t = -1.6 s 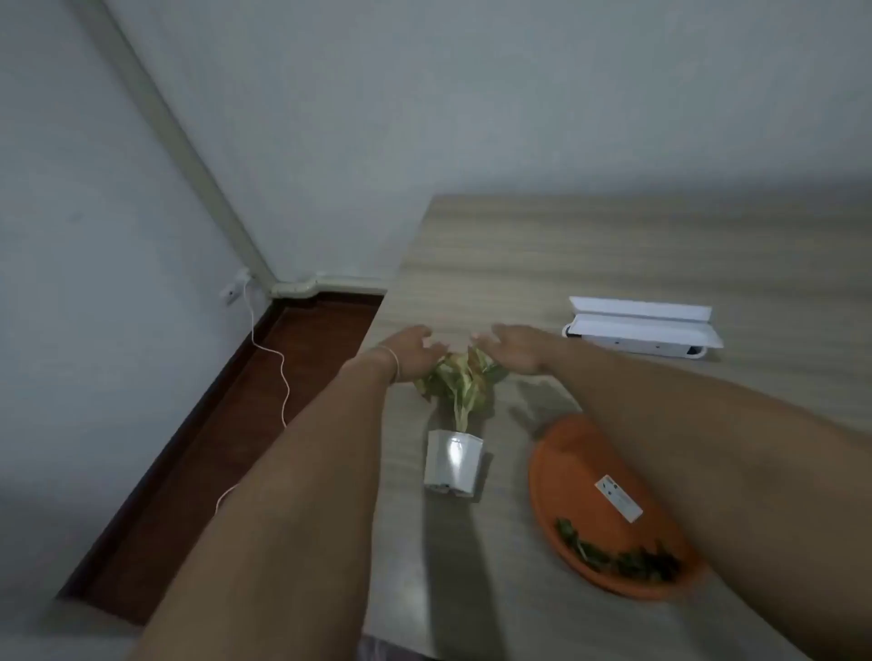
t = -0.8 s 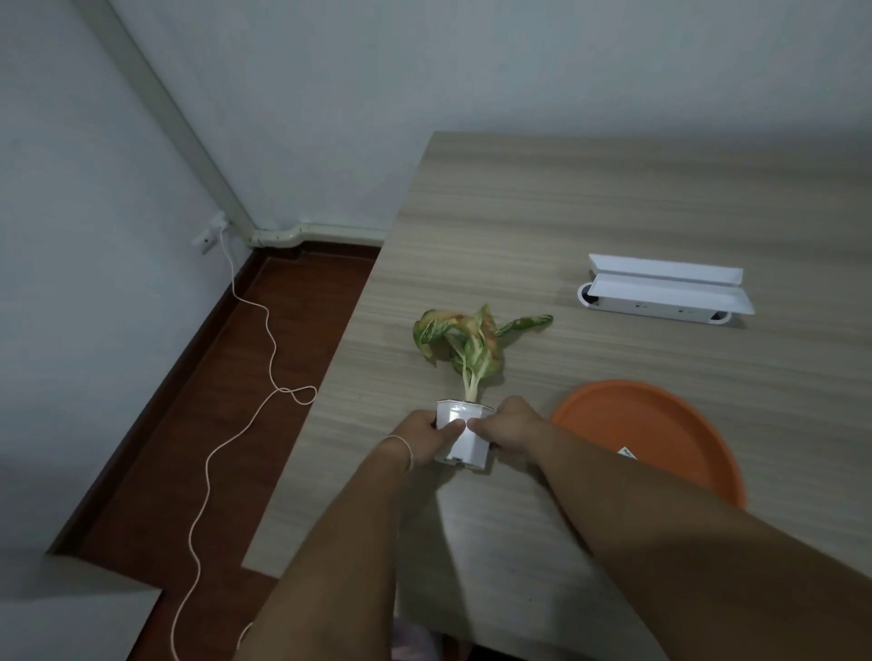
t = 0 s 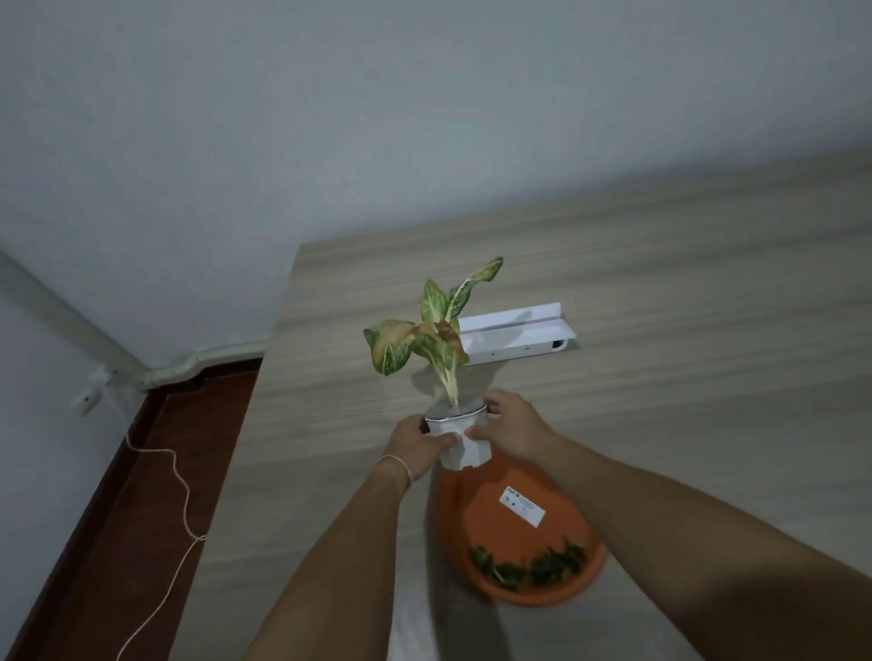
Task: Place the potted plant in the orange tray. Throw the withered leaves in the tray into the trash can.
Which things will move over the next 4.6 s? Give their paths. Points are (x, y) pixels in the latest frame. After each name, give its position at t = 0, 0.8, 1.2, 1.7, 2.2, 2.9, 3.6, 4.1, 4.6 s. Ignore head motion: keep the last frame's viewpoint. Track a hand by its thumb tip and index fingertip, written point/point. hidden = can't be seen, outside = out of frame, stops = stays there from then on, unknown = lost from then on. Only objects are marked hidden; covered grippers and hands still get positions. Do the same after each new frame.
potted plant in white pot: (450, 382) (497, 399) (502, 416) stops
first clump of withered leaves: (493, 568) (493, 568) (493, 568) (493, 568) (498, 562) (499, 568) (475, 523) (373, 601) outside
second clump of withered leaves: (527, 575) (527, 575) (527, 575) (527, 575) (514, 565) (507, 570) (531, 502) (444, 554) outside
left hand: (456, 441)/(451, 427) (507, 465)/(496, 439) (523, 472)/(496, 440) (503, 526)/(489, 510) (505, 574)/(500, 556) (511, 560)/(508, 544) (481, 528)/(478, 529) (364, 634)/(368, 627) outside
right hand: (466, 435)/(469, 415) (524, 460)/(531, 425) (523, 470)/(530, 427) (527, 497)/(542, 453) (516, 572)/(518, 559) (504, 567)/(505, 556) (537, 509)/(530, 511) (450, 564)/(444, 570) outside

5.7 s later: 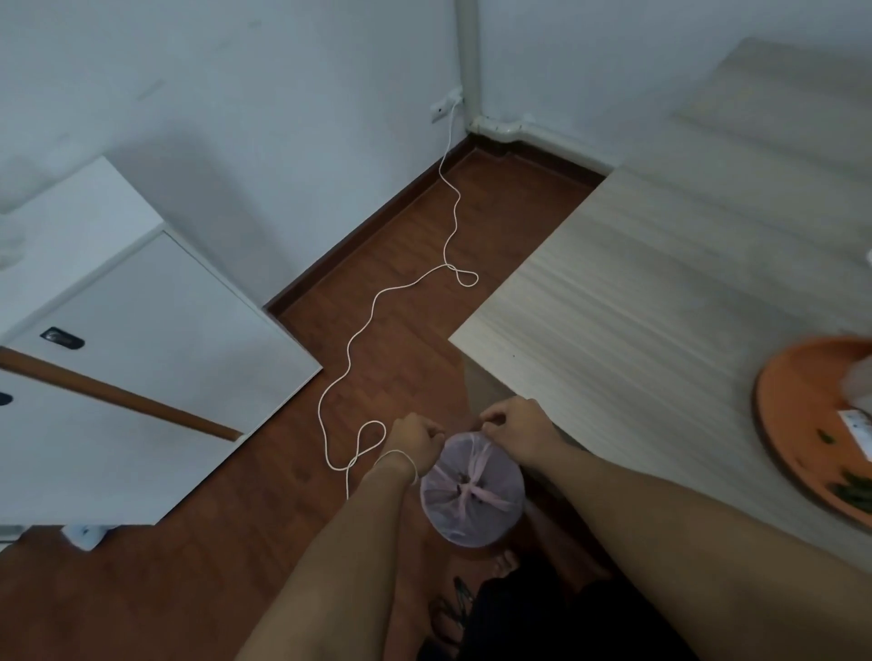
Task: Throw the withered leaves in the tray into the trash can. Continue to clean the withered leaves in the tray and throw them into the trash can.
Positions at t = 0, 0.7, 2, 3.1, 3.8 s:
third clump of withered leaves: (852, 492) (852, 492) (846, 486) (601, 389) (445, 444)
fourth clump of withered leaves: (865, 496) (865, 496) (849, 491) (658, 390) (470, 434)
left hand: (442, 435)/(443, 437) (672, 399)/(668, 390) outside/(846, 484) (600, 395)/(599, 395) (444, 449)/(442, 445)
right hand: (488, 424)/(483, 419) (750, 402)/(744, 405) outside/(857, 494) (681, 395)/(666, 392) (481, 431)/(479, 437)

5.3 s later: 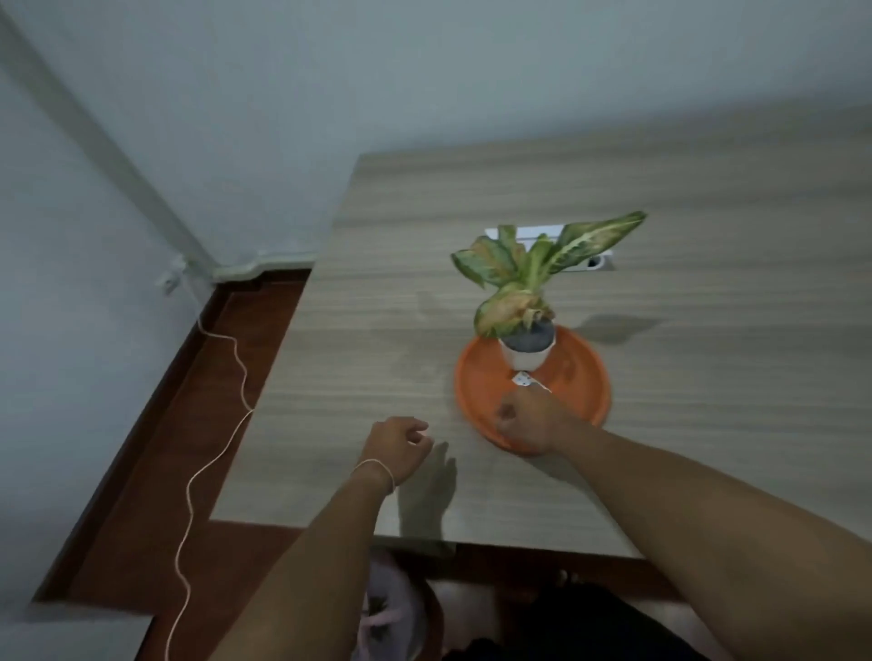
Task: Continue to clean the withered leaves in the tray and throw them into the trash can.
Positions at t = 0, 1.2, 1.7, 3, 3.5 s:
left hand: (430, 440)/(427, 428) (521, 427)/(525, 428) (446, 423)/(452, 422) (193, 660)/(199, 647) (217, 623)/(221, 612)
right hand: (500, 424)/(510, 431) (556, 416)/(553, 407) (525, 400)/(523, 399) (236, 604)/(248, 609) (265, 572)/(265, 581)

